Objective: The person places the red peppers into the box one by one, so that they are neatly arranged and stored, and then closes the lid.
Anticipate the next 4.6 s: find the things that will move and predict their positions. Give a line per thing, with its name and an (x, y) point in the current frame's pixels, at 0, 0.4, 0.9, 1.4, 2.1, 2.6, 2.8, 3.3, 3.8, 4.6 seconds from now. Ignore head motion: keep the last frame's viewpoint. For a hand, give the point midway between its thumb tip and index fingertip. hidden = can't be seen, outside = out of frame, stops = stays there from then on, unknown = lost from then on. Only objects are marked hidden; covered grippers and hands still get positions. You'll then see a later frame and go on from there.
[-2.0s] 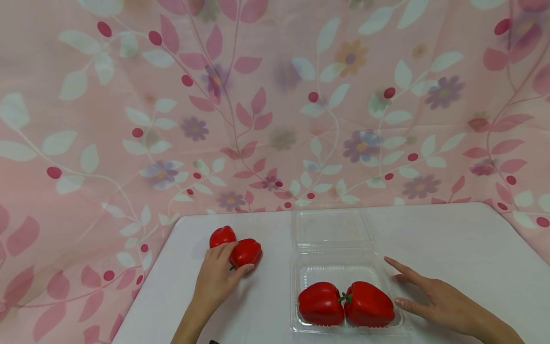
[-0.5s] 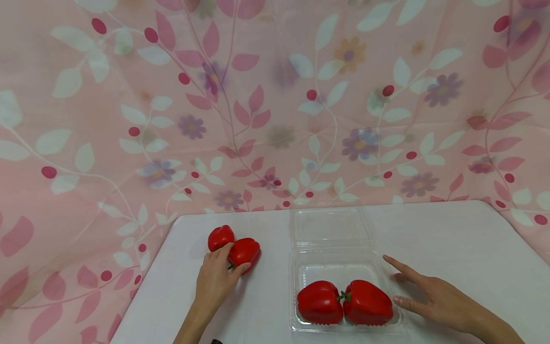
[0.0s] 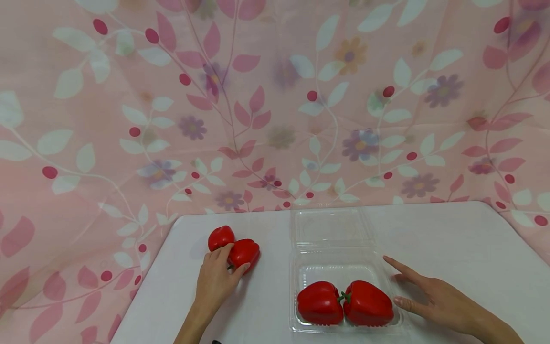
red bell pepper: (244, 253) (244, 255) (246, 255) (249, 255) (255, 255) (259, 254) (262, 255) (267, 255) (276, 255) (293, 258)
left hand: (238, 259) (239, 259) (240, 260) (244, 258) (250, 259) (254, 259) (257, 260) (262, 260) (270, 259) (286, 260)

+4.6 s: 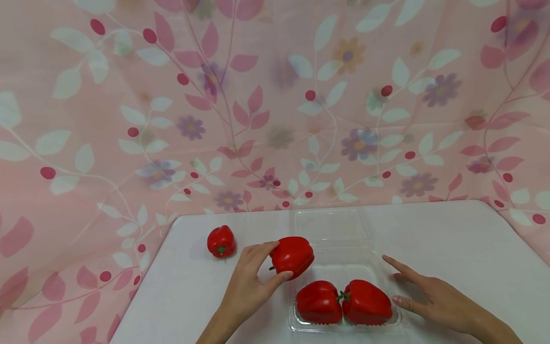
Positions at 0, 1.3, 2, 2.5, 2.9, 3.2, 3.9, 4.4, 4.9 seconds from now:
red bell pepper: (291, 257) (318, 261) (330, 260) (336, 258) (346, 260) (349, 260) (350, 261) stops
left hand: (284, 259) (312, 264) (324, 260) (332, 259) (341, 259) (345, 260) (344, 263) (341, 268) (340, 269)

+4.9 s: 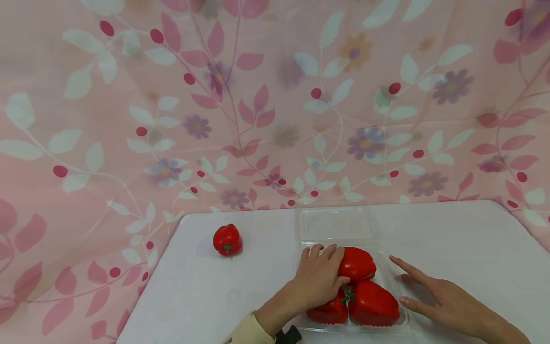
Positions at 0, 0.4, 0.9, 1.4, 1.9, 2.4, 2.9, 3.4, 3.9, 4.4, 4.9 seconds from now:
red bell pepper: (355, 265) (356, 264) (358, 264) (360, 264) (359, 264) (359, 264) (359, 264) (359, 264) (361, 264) (368, 264) (366, 264)
left hand: (345, 269) (346, 270) (349, 272) (351, 272) (351, 273) (347, 271) (338, 265) (346, 275) (348, 278) (355, 280) (354, 277)

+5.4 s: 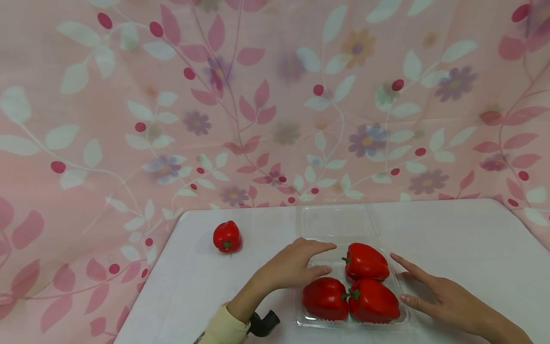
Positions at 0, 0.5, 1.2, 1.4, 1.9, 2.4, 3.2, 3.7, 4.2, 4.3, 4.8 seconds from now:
left hand: (333, 262) (308, 256) (280, 248) (274, 247) (259, 245) (245, 242) (226, 237) stops

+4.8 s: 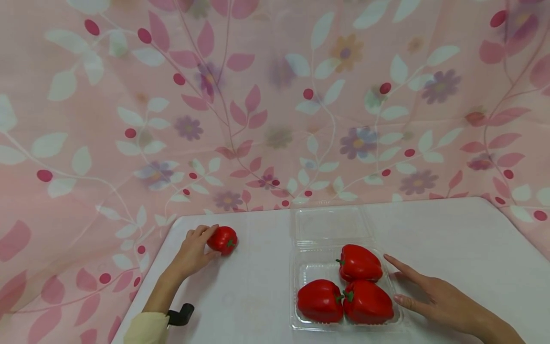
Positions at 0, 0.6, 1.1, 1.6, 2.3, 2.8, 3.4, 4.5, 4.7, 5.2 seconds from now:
red bell pepper: (223, 240) (222, 241) (223, 246) (224, 252) (236, 251) (250, 227) (250, 227) (275, 209) (275, 209) (268, 211)
left hand: (216, 242) (218, 244) (219, 249) (224, 252) (238, 253) (240, 252) (244, 236) (276, 216) (276, 214) (268, 213)

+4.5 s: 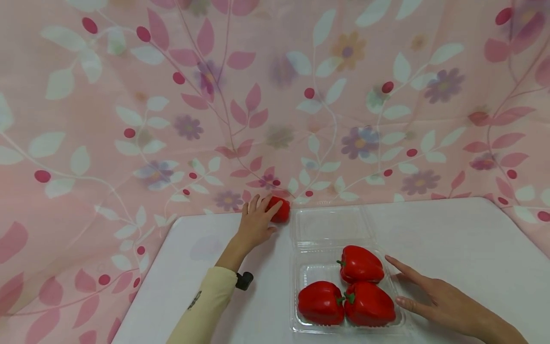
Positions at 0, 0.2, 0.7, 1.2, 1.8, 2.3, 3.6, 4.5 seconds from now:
red bell pepper: (276, 209) (275, 209) (269, 212) (267, 217) (265, 225) (269, 229) (310, 258) (316, 266)
left hand: (277, 216) (276, 214) (268, 213) (266, 216) (266, 225) (270, 230) (315, 262) (317, 271)

